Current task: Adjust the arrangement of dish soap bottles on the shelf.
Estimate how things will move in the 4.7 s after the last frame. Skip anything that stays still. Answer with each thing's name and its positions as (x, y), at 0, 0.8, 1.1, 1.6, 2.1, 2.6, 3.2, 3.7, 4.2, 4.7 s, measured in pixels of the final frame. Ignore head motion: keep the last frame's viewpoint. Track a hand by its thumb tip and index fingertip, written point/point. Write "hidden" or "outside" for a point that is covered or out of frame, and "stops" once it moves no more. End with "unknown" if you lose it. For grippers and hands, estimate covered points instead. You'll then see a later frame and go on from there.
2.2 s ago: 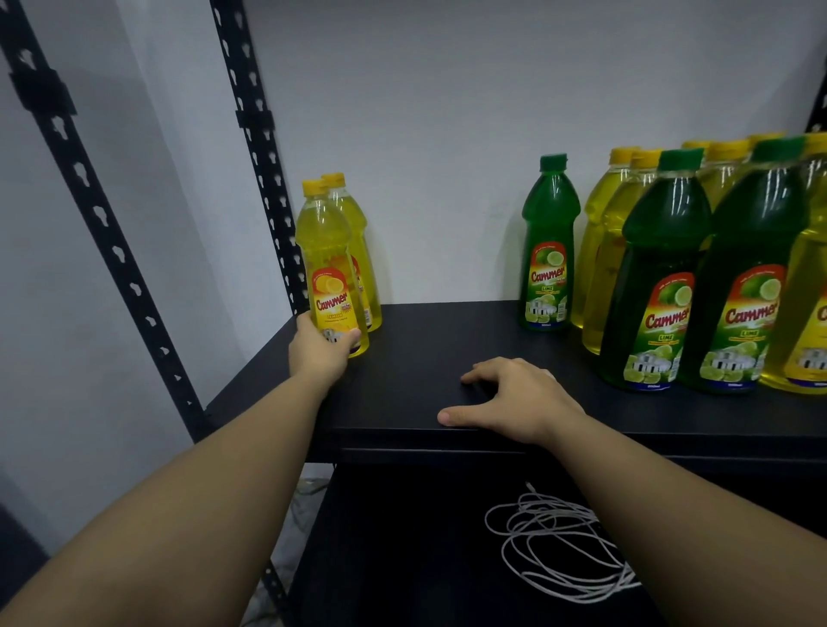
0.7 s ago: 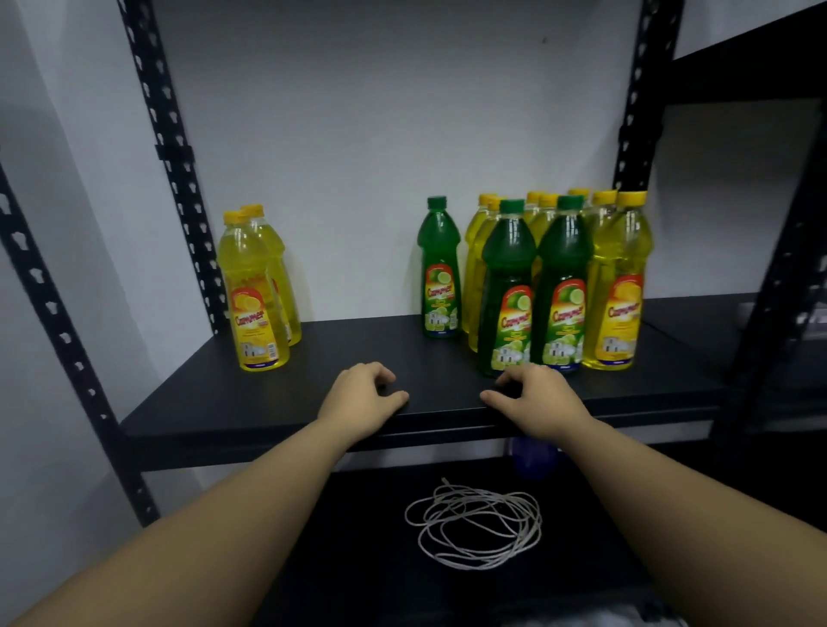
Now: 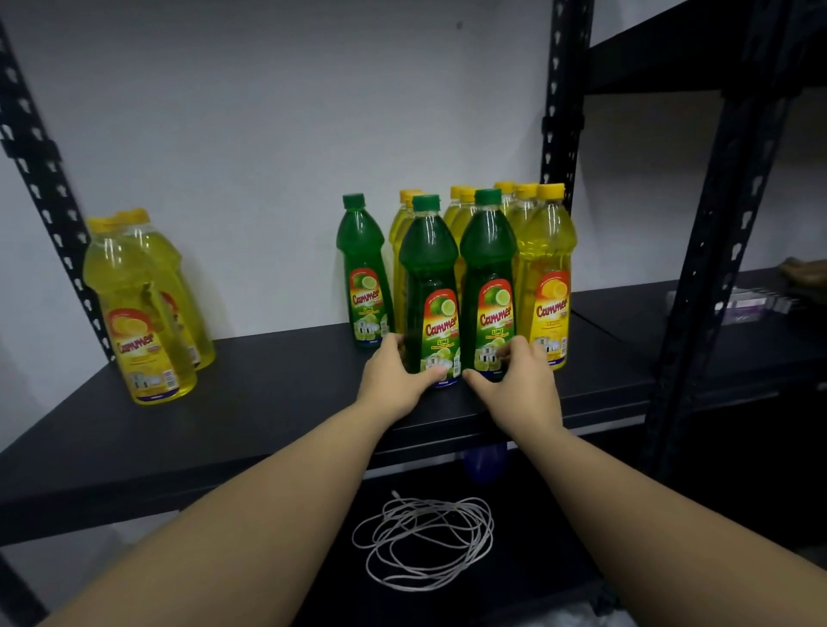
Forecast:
green dish soap bottle: (364, 273) (364, 273) (364, 273) (357, 269) (324, 276) (282, 280) (275, 279) stops
green dish soap bottle: (432, 292) (391, 297) (392, 296) (390, 297) (389, 297) (388, 297) (388, 296) (389, 297) (342, 300) (267, 295)
left hand: (448, 368)/(405, 336) (354, 360)/(336, 343) (374, 336)/(339, 310) (375, 333)/(349, 315) (342, 338)/(311, 324) (298, 341)/(275, 332) (291, 340)/(268, 332) (287, 340)/(263, 334) (264, 386)/(235, 357) (247, 399)/(234, 383)
right hand: (465, 370)/(497, 357) (388, 366)/(420, 331) (387, 377)/(413, 348) (388, 376)/(412, 350) (386, 375)/(413, 348) (387, 373)/(414, 347) (387, 374)/(420, 343) (387, 374)/(420, 341) (340, 379)/(374, 348) (266, 369)/(305, 345)

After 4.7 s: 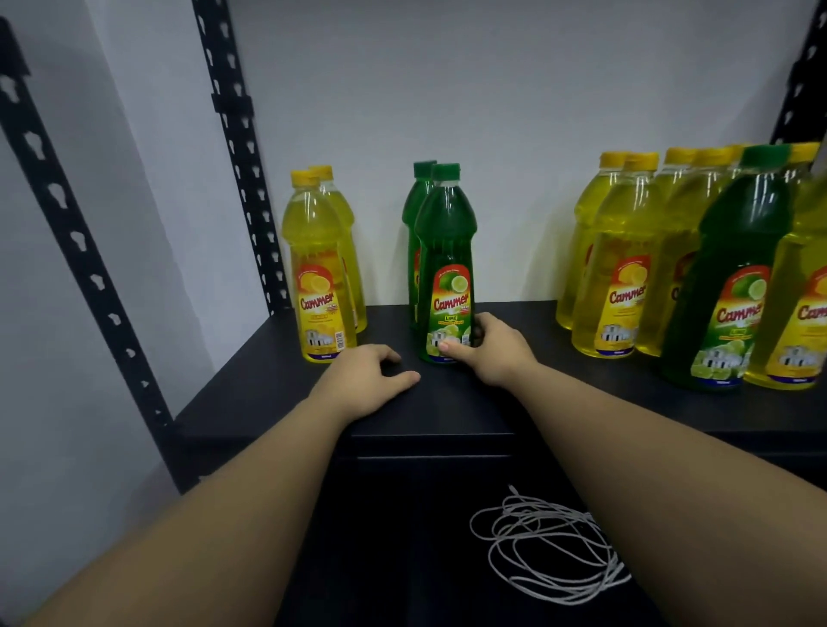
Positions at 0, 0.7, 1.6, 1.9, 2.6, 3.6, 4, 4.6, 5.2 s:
green dish soap bottle: (735, 270) (735, 270) (735, 270) (735, 270) (722, 274) (500, 288) (442, 280) (432, 278) (443, 279)
yellow dish soap bottle: (801, 284) (801, 284) (801, 284) (801, 284) (803, 271) (581, 284) (570, 283) (570, 282) (533, 299)
left hand: (417, 371)/(396, 353) (416, 370)/(398, 353) (530, 395)/(510, 383) (629, 407)/(604, 381) (729, 368)/(661, 325) (516, 380)/(462, 334) (459, 367)/(410, 333) (441, 360)/(406, 328) (534, 370)/(488, 327)
right hand: (434, 342)/(465, 322) (430, 331)/(455, 316) (612, 382)/(627, 366) (737, 376)/(757, 372) (755, 351)/(810, 318) (546, 372)/(600, 328) (536, 372)/(589, 329) (539, 372)/(587, 330) (520, 415)/(528, 367)

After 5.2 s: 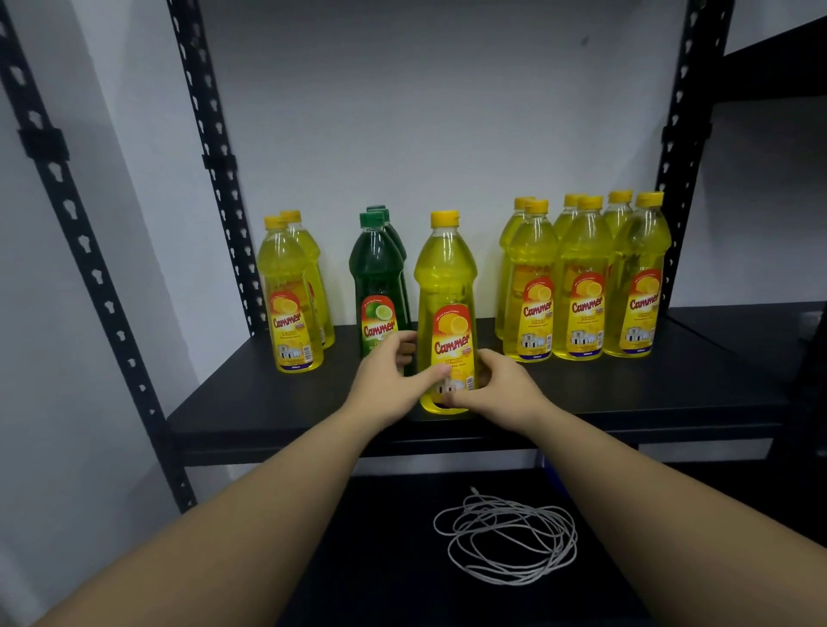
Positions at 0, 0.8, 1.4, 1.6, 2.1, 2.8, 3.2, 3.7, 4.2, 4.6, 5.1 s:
yellow dish soap bottle: (447, 313) (342, 321) (277, 313) (272, 311) stops
yellow dish soap bottle: (531, 282) (531, 282) (531, 282) (531, 282) (531, 282) (531, 282) (531, 282) (531, 282) (531, 282) (535, 279) (566, 290)
left hand: (448, 367)/(419, 336) (357, 372)/(314, 338) (294, 358)/(259, 337) (285, 356)/(253, 339) (284, 352)/(254, 337) (289, 351)/(259, 336) (333, 400)/(319, 388) (437, 403)/(431, 397) (520, 364)/(485, 329) (543, 347)/(518, 328) (510, 351)/(504, 331)
right hand: (440, 403)/(453, 368) (404, 415)/(432, 381) (400, 416)/(436, 374) (399, 417)/(435, 375) (400, 417)/(434, 375) (401, 417)/(434, 374) (428, 407)/(453, 383) (501, 394)/(525, 394) (530, 369)/(559, 359) (540, 340)/(576, 334) (548, 344)/(580, 330)

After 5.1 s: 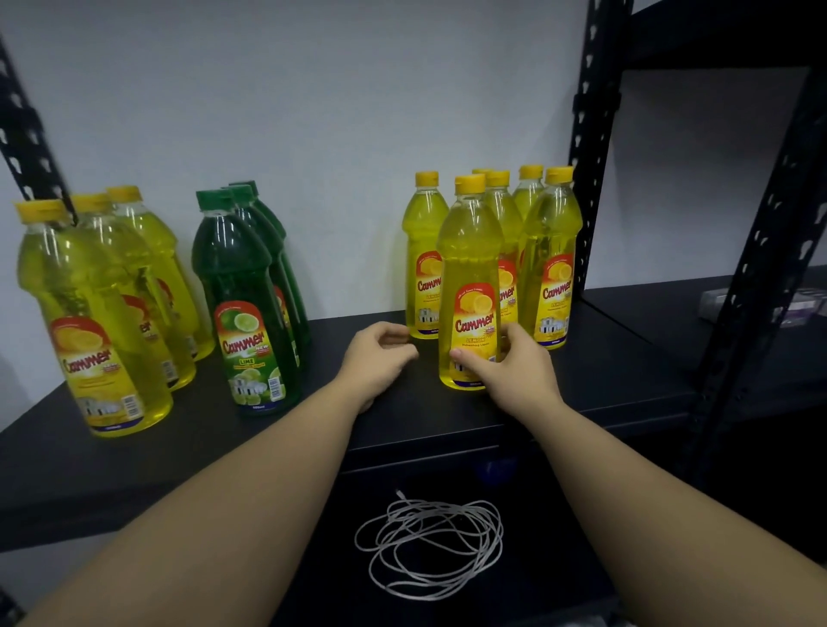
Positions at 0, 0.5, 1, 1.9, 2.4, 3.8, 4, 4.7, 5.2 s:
yellow dish soap bottle: (470, 283) (477, 281) (476, 280) (476, 280) (477, 280) (404, 270) (401, 270) (392, 270) (392, 270)
yellow dish soap bottle: (424, 256) (425, 254) (399, 256) (392, 255) (391, 255) (374, 252) stops
left hand: (417, 354)/(410, 330) (442, 325)/(403, 298) (412, 325)/(381, 309) (402, 322)/(375, 308) (402, 321)/(364, 306) (379, 372)/(358, 351) (378, 372)/(357, 351) (377, 372)/(359, 353) (388, 375)/(370, 365)
right hand: (453, 347)/(491, 325) (449, 356)/(498, 325) (449, 359)/(500, 325) (449, 359)/(498, 326) (448, 359)/(497, 328) (378, 342)/(426, 317) (374, 340)/(423, 315) (451, 324)/(484, 316) (468, 322)/(520, 308)

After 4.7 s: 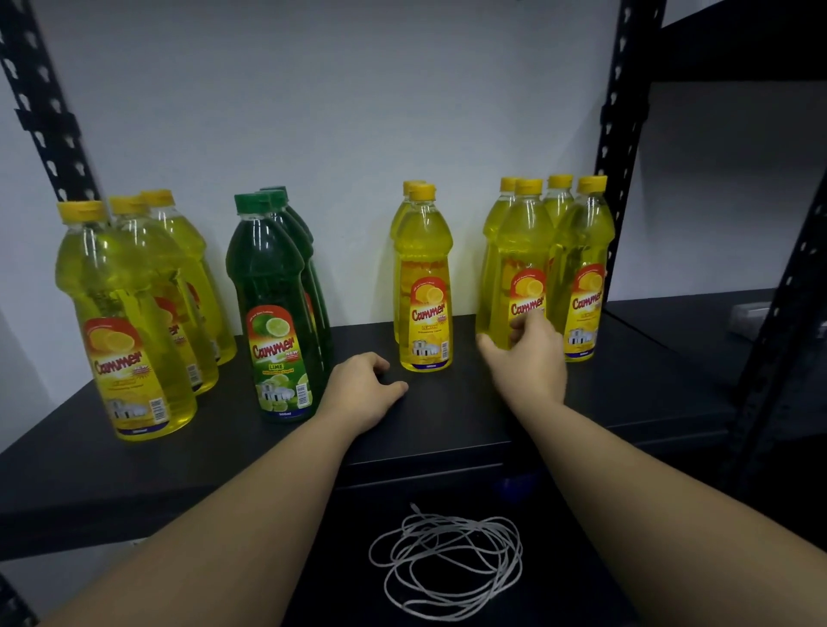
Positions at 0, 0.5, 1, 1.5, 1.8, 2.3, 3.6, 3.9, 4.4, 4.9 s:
yellow dish soap bottle: (424, 278) (424, 278) (424, 278) (424, 278) (424, 278) (424, 278) (408, 278) stops
yellow dish soap bottle: (522, 271) (523, 273) (497, 290) (444, 296) (430, 296) stops
left hand: (403, 381)/(383, 361) (413, 384)/(394, 373) (415, 390)/(397, 373) (412, 412)/(390, 376) (413, 414)/(390, 376) (411, 410)/(389, 376) (409, 357)/(393, 334) (419, 357)/(406, 331) stops
right hand: (480, 333)/(513, 325) (495, 331)/(548, 319) (464, 357)/(528, 324) (418, 375)/(475, 338) (409, 376)/(459, 342) (407, 379)/(461, 340) (427, 391)/(458, 348) stops

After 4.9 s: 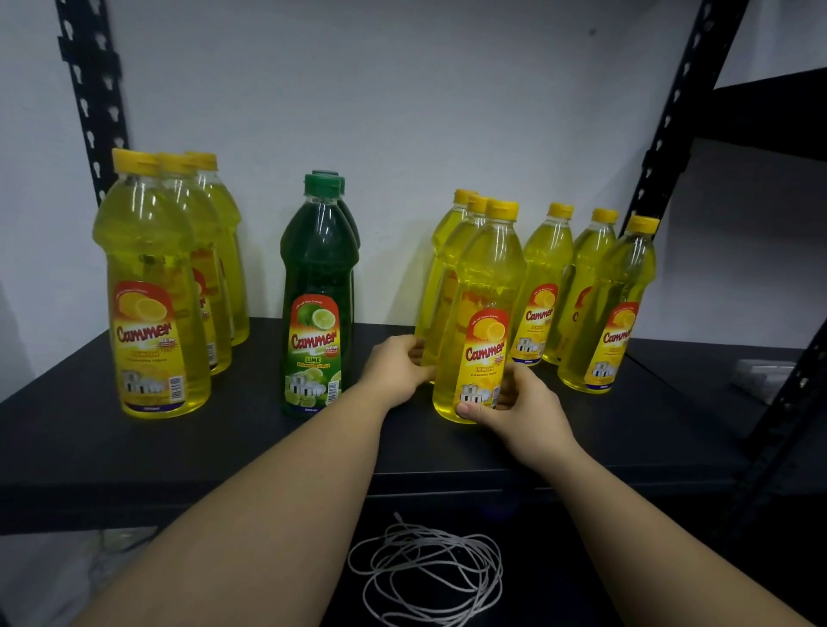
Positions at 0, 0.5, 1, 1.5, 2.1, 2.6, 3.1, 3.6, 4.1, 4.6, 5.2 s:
yellow dish soap bottle: (483, 313) (482, 313) (483, 311) (485, 312) (483, 310) (479, 311) (478, 313) (473, 312) (469, 312) stops
left hand: (445, 369)/(434, 345) (420, 337)/(404, 320) (425, 334)/(411, 303) (426, 330)/(419, 303) (422, 332)/(416, 306) (419, 348)/(397, 317) (437, 398)/(421, 359) (453, 402)/(440, 366) (454, 409)/(436, 371) (454, 410)/(438, 370) (447, 410)/(433, 371)
right hand: (458, 406)/(486, 367) (458, 407)/(485, 367) (460, 408)/(484, 368) (461, 409)/(483, 369) (460, 407)/(486, 366) (459, 406)/(487, 366) (458, 404)/(492, 364) (464, 392)/(473, 354) (472, 378)/(484, 344) (463, 387)/(465, 352) (465, 389)/(474, 354)

